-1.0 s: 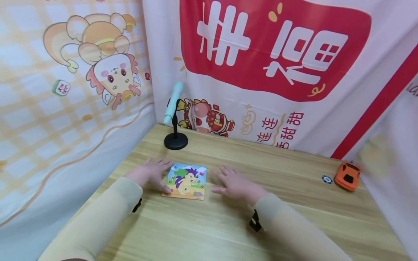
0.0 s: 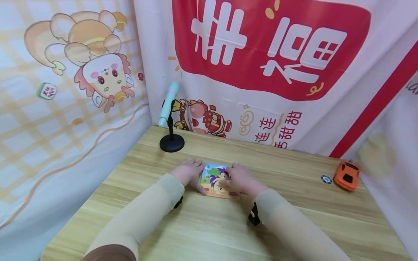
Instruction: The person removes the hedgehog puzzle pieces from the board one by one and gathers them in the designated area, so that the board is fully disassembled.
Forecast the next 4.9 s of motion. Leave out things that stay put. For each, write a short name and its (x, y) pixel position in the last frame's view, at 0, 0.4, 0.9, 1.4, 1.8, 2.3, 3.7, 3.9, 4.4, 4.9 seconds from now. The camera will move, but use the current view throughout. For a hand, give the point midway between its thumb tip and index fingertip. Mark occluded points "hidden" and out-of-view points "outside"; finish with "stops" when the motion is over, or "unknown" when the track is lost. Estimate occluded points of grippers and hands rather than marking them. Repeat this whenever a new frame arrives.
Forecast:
blue and green corner puzzle piece: (208, 168) (212, 168) (212, 169) (213, 169) (212, 169) (212, 169) (254, 169) (260, 173) stops
right hand: (218, 176) (212, 172) (210, 171) (208, 171) (208, 171) (208, 171) (251, 164) (257, 169) (254, 163) (217, 168)

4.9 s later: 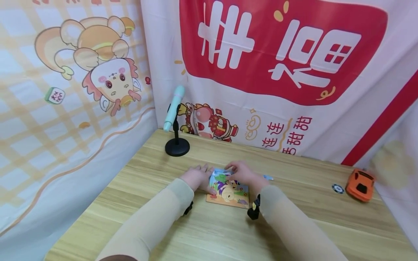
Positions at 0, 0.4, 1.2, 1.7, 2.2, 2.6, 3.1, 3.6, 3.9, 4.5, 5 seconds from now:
green and purple edge puzzle piece: (227, 175) (226, 175) (226, 175) (226, 175) (228, 174) (231, 175) (237, 172) (277, 171) (290, 182) (291, 185) (291, 185)
right hand: (223, 173) (219, 178) (220, 176) (219, 177) (223, 174) (226, 172) (233, 167) (274, 166) (287, 177) (286, 179) (257, 169)

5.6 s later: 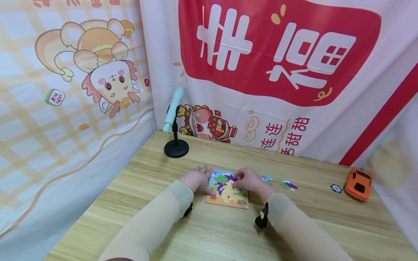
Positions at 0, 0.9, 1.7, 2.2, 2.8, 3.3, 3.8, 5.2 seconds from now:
blue, pink and purple corner puzzle piece: (237, 179) (238, 178) (299, 168) (311, 189) (313, 193) stops
purple, green and blue edge puzzle piece: (216, 186) (216, 186) (216, 186) (216, 186) (216, 186) (216, 186) (218, 186) (231, 174)
right hand: (230, 181) (232, 178) (289, 171) (305, 191) (293, 177) (235, 179) (216, 184) (232, 172)

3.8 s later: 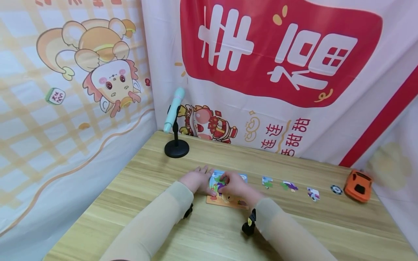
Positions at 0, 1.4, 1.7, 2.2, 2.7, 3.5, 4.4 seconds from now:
purple, green and blue edge puzzle piece: (218, 186) (231, 175) (254, 172) (266, 194) (267, 196) hidden (268, 197)
right hand: (216, 185) (232, 172) (255, 169) (267, 190) (266, 189) (221, 189) (222, 187)

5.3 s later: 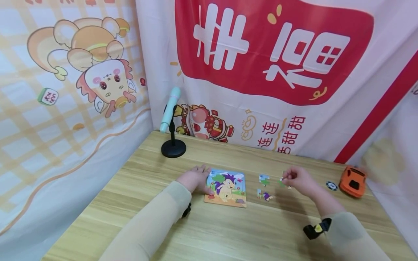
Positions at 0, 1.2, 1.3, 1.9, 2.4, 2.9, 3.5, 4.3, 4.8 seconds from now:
beige center puzzle piece: (285, 182) (289, 200) stops
beige and blue edge puzzle piece: (238, 188) (238, 188) (238, 188) (237, 188) (236, 187) (236, 186) (235, 185) (267, 174) (311, 191)
right hand: (278, 180) (263, 182) (256, 181) (229, 187) (228, 187) (229, 185) (231, 185) (264, 174) (308, 188)

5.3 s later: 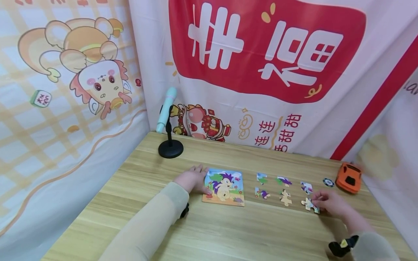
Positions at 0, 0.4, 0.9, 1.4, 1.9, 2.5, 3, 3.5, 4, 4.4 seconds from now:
orange and red corner puzzle piece: (210, 196) (210, 196) (210, 196) (210, 196) (210, 195) (211, 195) (221, 190) (256, 192) (263, 211) (262, 212)
right hand: (308, 200) (307, 199) (282, 171) (219, 188) (209, 195) (212, 189) (222, 182) (255, 186) (263, 205) (261, 205)

